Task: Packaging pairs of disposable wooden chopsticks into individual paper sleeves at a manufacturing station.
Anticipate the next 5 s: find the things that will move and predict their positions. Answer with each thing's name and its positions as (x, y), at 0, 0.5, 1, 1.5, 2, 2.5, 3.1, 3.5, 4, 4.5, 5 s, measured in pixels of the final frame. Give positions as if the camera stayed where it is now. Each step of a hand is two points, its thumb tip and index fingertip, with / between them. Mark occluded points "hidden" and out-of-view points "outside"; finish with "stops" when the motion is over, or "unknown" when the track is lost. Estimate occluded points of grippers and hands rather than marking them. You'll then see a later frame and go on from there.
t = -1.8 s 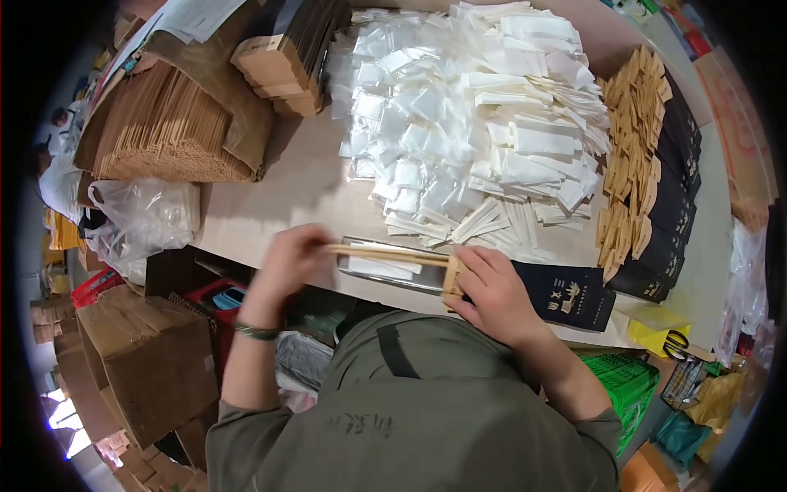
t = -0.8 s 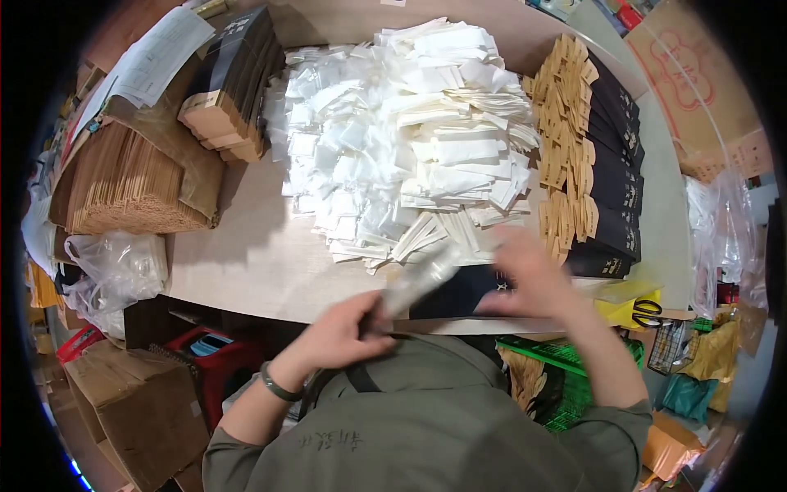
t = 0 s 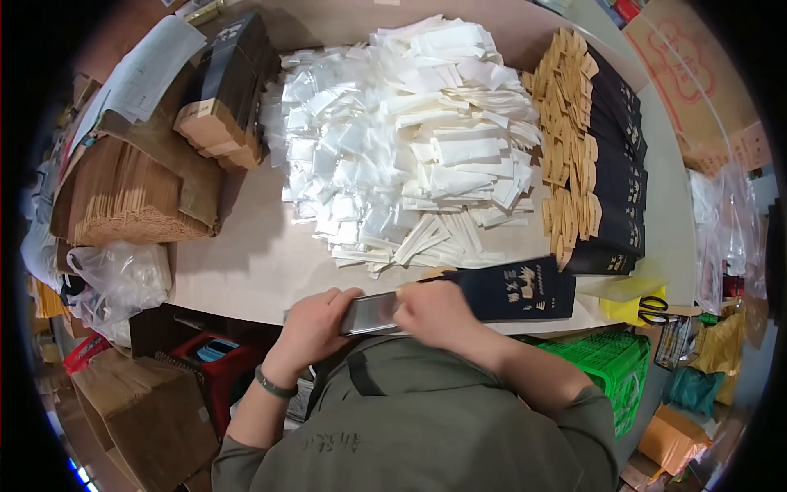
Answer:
metal scoop: (375, 312) (350, 309) (350, 309) (350, 309) (350, 309) (350, 309) (350, 309) (350, 309) (369, 259) (397, 273) (378, 311)
black paper sleeve: (498, 293) (481, 297) (481, 297) (481, 297) (481, 297) (494, 297) (497, 295) (494, 296) (591, 235) (600, 247) hidden
black paper sleeve: hidden hidden hidden hidden hidden hidden hidden hidden (496, 296) (526, 294) (500, 293)
pair of wooden chopsticks: hidden hidden hidden hidden hidden (111, 170) (313, 306) (366, 279) hidden hidden hidden
folded white napkin: hidden hidden hidden (450, 176) (332, 314) (330, 310) (330, 310) (362, 286) hidden hidden hidden
small clear plastic packet: hidden (346, 208) (315, 227) (348, 305) (328, 312) hidden hidden hidden hidden hidden hidden
left hand: (352, 330)/(353, 293) (344, 221)/(349, 199) (323, 223)/(317, 213) (332, 309)/(329, 284) (134, 172)/(133, 165) (103, 209)/(99, 197) (261, 316)/(260, 315) (347, 285)/(346, 273) (347, 306)/(334, 279) (381, 322)/(373, 299) (385, 327)/(389, 285)
right hand: (407, 301)/(415, 301) (436, 240)/(440, 234) (469, 192)/(467, 185) (460, 184)/(466, 185) (363, 308)/(370, 306) (396, 310)/(397, 299) (426, 329)/(429, 312) (414, 319)/(413, 292) (501, 238)/(509, 233) (431, 311)/(445, 289) (400, 300)/(409, 298)

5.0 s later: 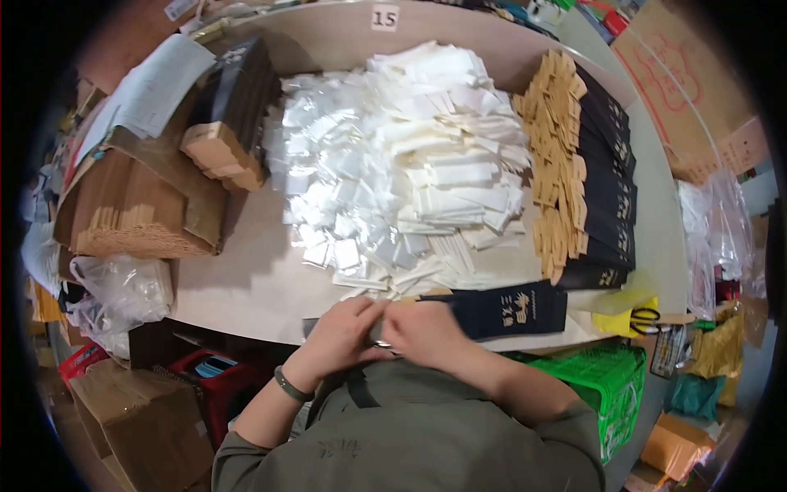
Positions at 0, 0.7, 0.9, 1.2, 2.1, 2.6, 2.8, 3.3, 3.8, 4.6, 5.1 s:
metal scoop: (375, 330) (355, 334) stops
black paper sleeve: (492, 311) (468, 321) (468, 321) (468, 321) (468, 321) (468, 321) (468, 321) (468, 321) (468, 321) (487, 320) (486, 320)
pair of wooden chopsticks: hidden hidden hidden hidden hidden hidden hidden hidden hidden (328, 320) (386, 309)
folded white napkin: hidden hidden hidden (478, 200) (412, 252) (423, 251) (450, 256) (355, 322) (354, 325) (351, 323) hidden
small clear plastic packet: hidden hidden hidden (333, 236) (344, 281) (339, 291) (348, 325) (339, 324) hidden hidden hidden
left hand: (382, 345)/(386, 304) (319, 223)/(321, 212) (335, 223)/(321, 207) (344, 238)/(330, 226) (346, 291)/(335, 277) (328, 287)/(317, 278) (334, 318)/(325, 311) (223, 261)/(211, 252) (144, 171)/(144, 161) (288, 328)/(285, 327) (380, 321)/(377, 301)
right hand: (397, 319)/(405, 317) (473, 229)/(471, 223) (484, 200)/(487, 196) (491, 214)/(495, 212) (413, 272)/(420, 270) (445, 267)/(444, 266) (474, 265)/(475, 265) (373, 328)/(377, 323) (378, 329)/(379, 314) (413, 345)/(416, 324) (407, 338)/(402, 316)

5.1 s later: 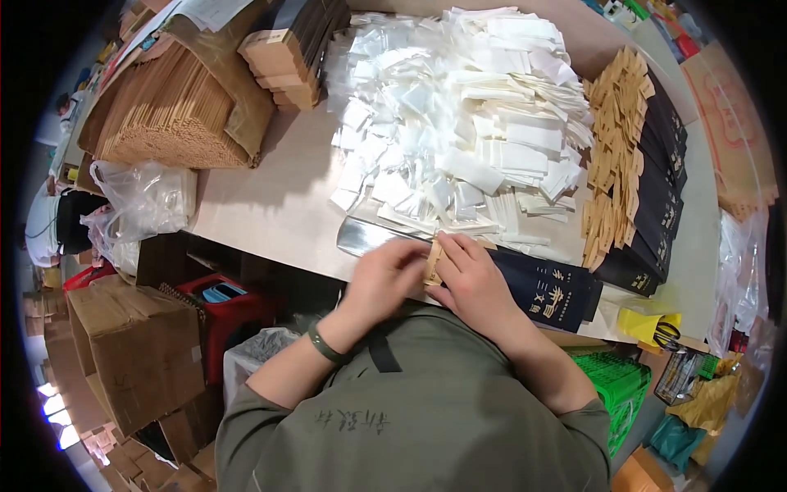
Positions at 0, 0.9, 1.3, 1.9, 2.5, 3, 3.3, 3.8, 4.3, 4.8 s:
metal scoop: (369, 240) (522, 320) (428, 255) (401, 261) (409, 254) stops
black paper sleeve: (529, 285) (558, 283) hidden hidden hidden hidden hidden hidden hidden hidden
pair of wooden chopsticks: hidden hidden hidden hidden hidden hidden hidden hidden (408, 189) (427, 262)
folded white napkin: hidden hidden hidden hidden (458, 175) (464, 193) (396, 245) (409, 248) (407, 257) hidden
small clear plastic packet: hidden hidden hidden hidden (337, 194) (389, 251) (377, 246) hidden hidden hidden
left hand: (415, 267)/(416, 246) (440, 335)/(467, 302) (392, 291)/(387, 251) (391, 248)/(381, 210) (331, 178)/(323, 166) (370, 241)/(371, 220) (306, 183)/(297, 158) (204, 88)/(200, 91) (359, 234)/(364, 237) (397, 257)/(398, 250)
right hand: (439, 291)/(440, 265) (473, 292)/(480, 269) (468, 263)/(479, 267) (452, 259)/(461, 264) (458, 205)/(462, 198) (477, 223)/(480, 219) (420, 266)/(425, 260) (427, 269)/(430, 254) (467, 295)/(482, 282) (448, 294)/(462, 278)

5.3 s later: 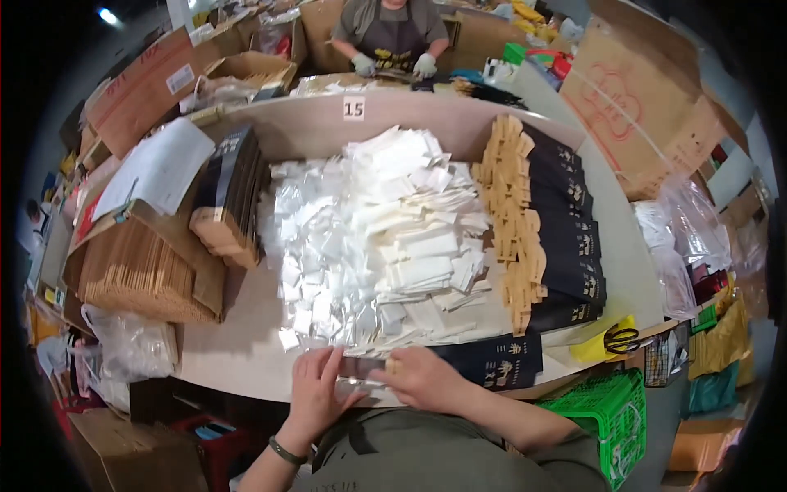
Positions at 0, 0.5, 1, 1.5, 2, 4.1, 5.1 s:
metal scoop: (362, 370) (469, 404) (379, 369) (367, 380) (347, 387) (347, 387) (352, 383)
black paper sleeve: (477, 363) (492, 355) hidden hidden hidden hidden hidden
black paper sleeve: hidden hidden (486, 359) (475, 365) (450, 375) (466, 366) (468, 368)
left hand: (361, 388)/(352, 350) (419, 423)/(429, 387) (360, 401)/(344, 371) (341, 409)/(335, 371) (293, 344)/(278, 323) (159, 313)/(170, 310) (367, 406)/(353, 364)
right hand: (396, 395)/(382, 376) (423, 385)/(418, 355) (412, 367)/(420, 368) (403, 378)/(411, 380) (390, 347)/(396, 342) (394, 391)/(391, 375) (396, 400)/(380, 384)

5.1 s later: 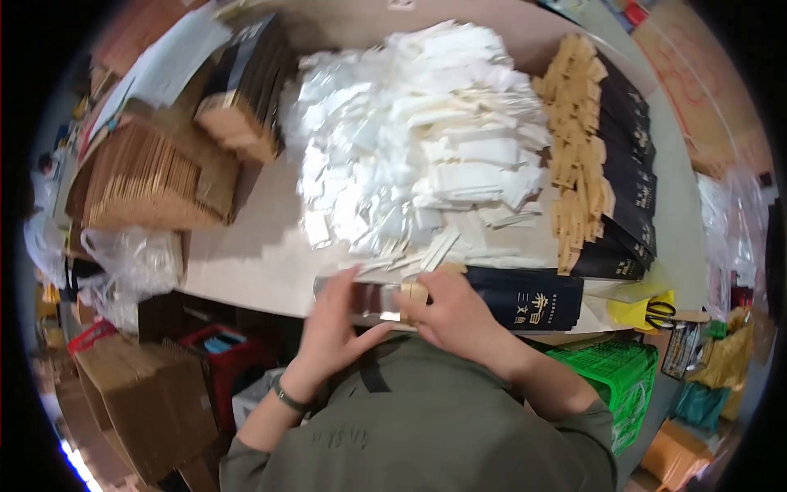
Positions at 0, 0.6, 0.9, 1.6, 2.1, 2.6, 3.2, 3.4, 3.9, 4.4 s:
metal scoop: (373, 299) (497, 346) (396, 285) (349, 296) stops
black paper sleeve: (507, 299) (526, 293) (611, 259) hidden hidden hidden hidden hidden hidden hidden
black paper sleeve: hidden hidden (525, 292) (483, 298) stops
pair of wooden chopsticks: hidden hidden hidden hidden hidden hidden hidden hidden (178, 310) (367, 266)
folded white napkin: hidden hidden hidden hidden hidden hidden hidden (458, 180) (398, 237) (362, 275)
small clear plastic packet: (317, 229) (317, 229) (317, 229) (319, 225) (384, 290) (386, 287) (386, 287) (386, 287) (386, 287) hidden
left hand: (385, 327)/(376, 275) (440, 356)/(445, 334) (367, 319)/(356, 288) (328, 235)/(316, 215) (383, 292)/(374, 269) (277, 239)/(265, 219) (141, 157)/(141, 151) (133, 157)/(134, 155) (196, 280)/(207, 276) (307, 275)/(304, 281)
right hand: (419, 324)/(405, 303) (452, 318)/(449, 284) (439, 289)/(459, 296) (450, 243)/(449, 238) (478, 248)/(485, 246) (485, 179)/(487, 175) (476, 181)/(478, 178) (484, 181)/(484, 175) (414, 250)/(423, 250) (396, 301)/(401, 284)

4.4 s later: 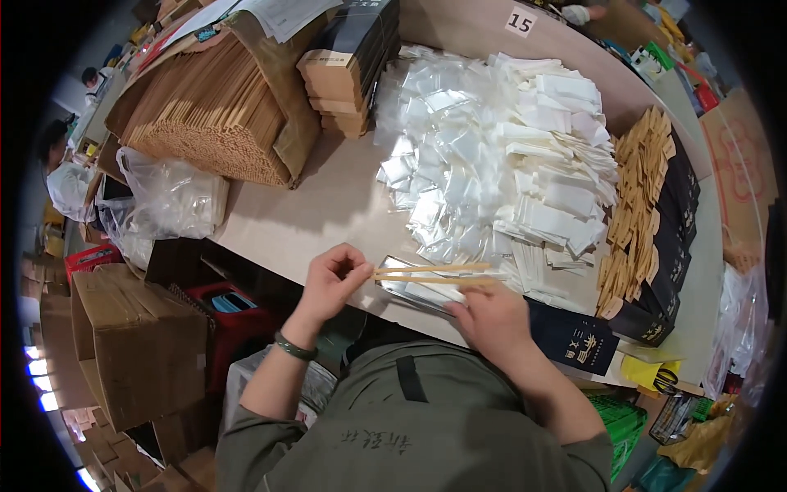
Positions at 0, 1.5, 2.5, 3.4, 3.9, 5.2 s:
metal scoop: (416, 288) (440, 251) (440, 312) (418, 295) stops
black paper sleeve: hidden (541, 326) (558, 327) (535, 322) (535, 322) (553, 327)
folded white napkin: hidden hidden hidden (539, 218) (539, 220) (412, 290)
left hand: (367, 265)/(361, 271) (407, 297)/(394, 279) (413, 334)/(431, 291) (408, 295)/(407, 281) (221, 91)/(219, 85) (336, 282)/(331, 281)
right hand: (451, 314)/(460, 299) (585, 275)/(597, 275) (484, 311)/(489, 314) (560, 229)/(561, 227) (561, 231)/(563, 223) (467, 331)/(480, 304)

